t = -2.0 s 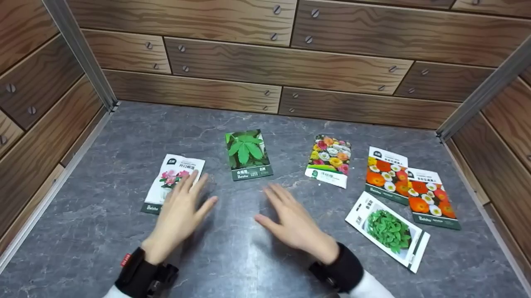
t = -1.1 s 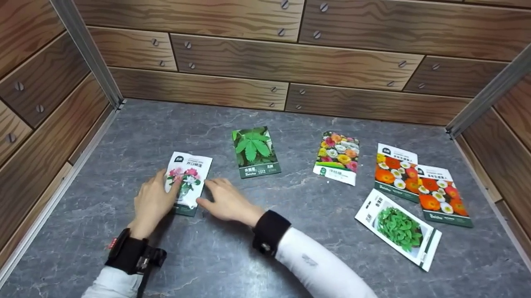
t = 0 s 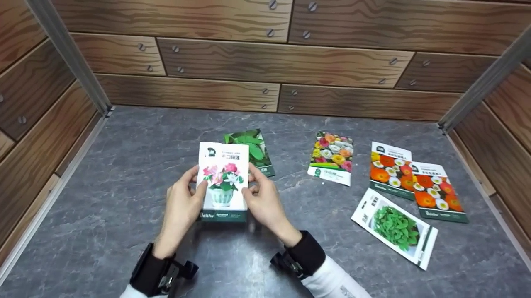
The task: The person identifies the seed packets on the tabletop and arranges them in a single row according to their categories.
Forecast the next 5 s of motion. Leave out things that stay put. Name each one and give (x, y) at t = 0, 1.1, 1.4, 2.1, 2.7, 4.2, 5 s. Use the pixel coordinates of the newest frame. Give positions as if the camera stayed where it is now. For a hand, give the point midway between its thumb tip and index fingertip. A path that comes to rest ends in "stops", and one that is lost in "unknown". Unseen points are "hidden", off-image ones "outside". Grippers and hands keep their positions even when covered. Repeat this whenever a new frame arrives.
white seed packet with pink lotus flowers: (223, 181) (216, 213) (216, 213) (197, 208) (184, 204) stops
green seed packet with mimosa leaves: (252, 151) (252, 151) (252, 151) (252, 151) (252, 151) (252, 151) (261, 161)
left hand: (211, 177) (214, 218) (220, 210) (205, 211) (192, 206) (240, 188) (255, 170)
right hand: (255, 179) (239, 215) (237, 222) (217, 222) (204, 222) (270, 189) (275, 169)

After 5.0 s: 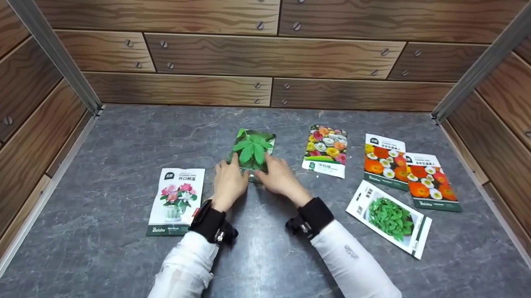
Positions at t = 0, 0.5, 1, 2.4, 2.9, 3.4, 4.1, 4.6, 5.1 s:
green seed packet with mimosa leaves: (252, 155) (261, 152) (256, 161) (247, 196) (247, 199) (244, 199) (230, 201) (225, 201) (224, 201)
left hand: (249, 166) (252, 172) (243, 170) (242, 210) (255, 214) (251, 215) (239, 218) (235, 219) (231, 219)
right hand: (269, 163) (283, 162) (282, 171) (271, 203) (267, 213) (262, 216) (251, 222) (249, 221) (247, 223)

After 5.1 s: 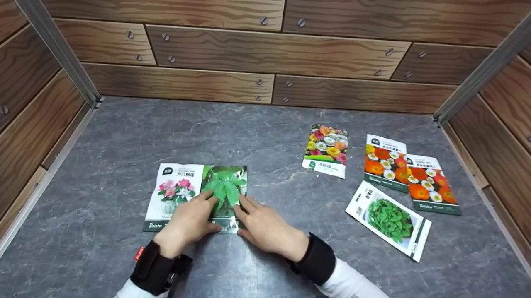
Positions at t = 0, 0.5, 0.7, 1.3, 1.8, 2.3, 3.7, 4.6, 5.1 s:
white seed packet with green mint: (388, 220) (388, 220) (388, 220) (388, 220) (385, 217) (382, 216) (298, 175) (284, 184) (278, 188)
left hand: (229, 216) (230, 215) (234, 208) (265, 207) (309, 214) (343, 215) (281, 176) (270, 178) (266, 186)
right hand: (245, 221) (245, 219) (254, 212) (314, 211) (380, 212) (388, 210) (325, 173) (312, 179) (301, 185)

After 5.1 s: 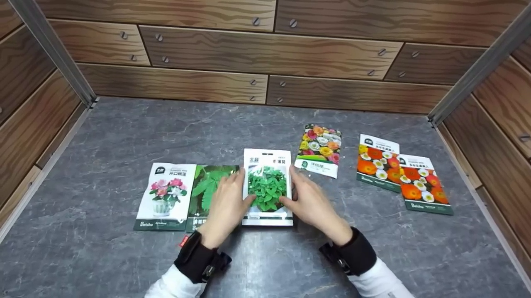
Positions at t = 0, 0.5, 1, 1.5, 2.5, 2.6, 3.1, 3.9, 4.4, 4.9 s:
white seed packet with green mint: (268, 187) (268, 198) (267, 198) (264, 198) (261, 199) stops
left hand: (257, 185) (263, 199) (271, 211) (269, 211) (266, 210) (266, 210) (265, 210) (279, 195) (299, 171) (309, 163)
right hand: (293, 185) (290, 199) (286, 212) (285, 213) (283, 213) (282, 214) (282, 214) (304, 193) (334, 166) (333, 160)

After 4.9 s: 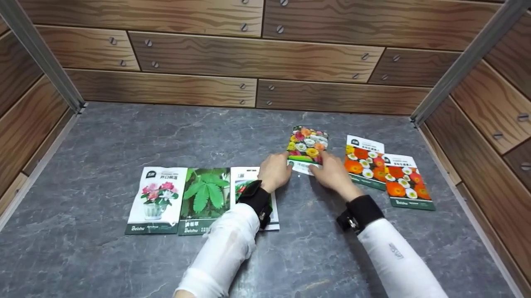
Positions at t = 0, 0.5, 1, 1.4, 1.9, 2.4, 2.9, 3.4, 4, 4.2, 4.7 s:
seed packet with multicolored flowers: (306, 150) (303, 147) (301, 141) (304, 154) (300, 167) (306, 174) (306, 180) (301, 193) (298, 197) stops
left hand: (298, 163) (296, 153) (290, 155) (288, 168) (286, 172) (293, 178) (307, 206) (300, 220) (298, 221) stops
right hand: (321, 161) (325, 156) (325, 153) (331, 161) (328, 166) (333, 170) (331, 175) (325, 186) (320, 199) (318, 201) (315, 202)

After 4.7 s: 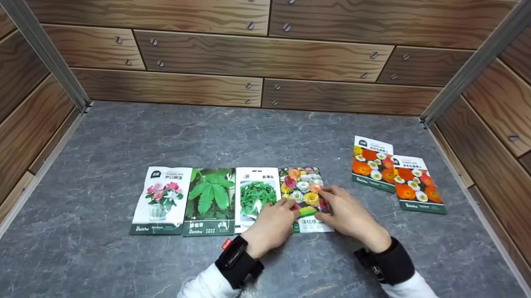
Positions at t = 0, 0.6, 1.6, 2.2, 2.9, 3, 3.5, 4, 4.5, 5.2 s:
seed packet with orange poppies: (373, 164) (373, 164) (372, 163) (351, 165) (353, 165) (356, 160) (358, 161) (361, 169) (364, 172) (357, 190)
left hand: (302, 221) (304, 225) (311, 206) (329, 196) (345, 198) (347, 196) (342, 171) (345, 182) (349, 189) (358, 220)
right hand: (322, 204) (320, 205) (368, 187) (354, 190) (375, 170) (376, 169) (380, 171) (386, 176) (388, 178) (378, 188)

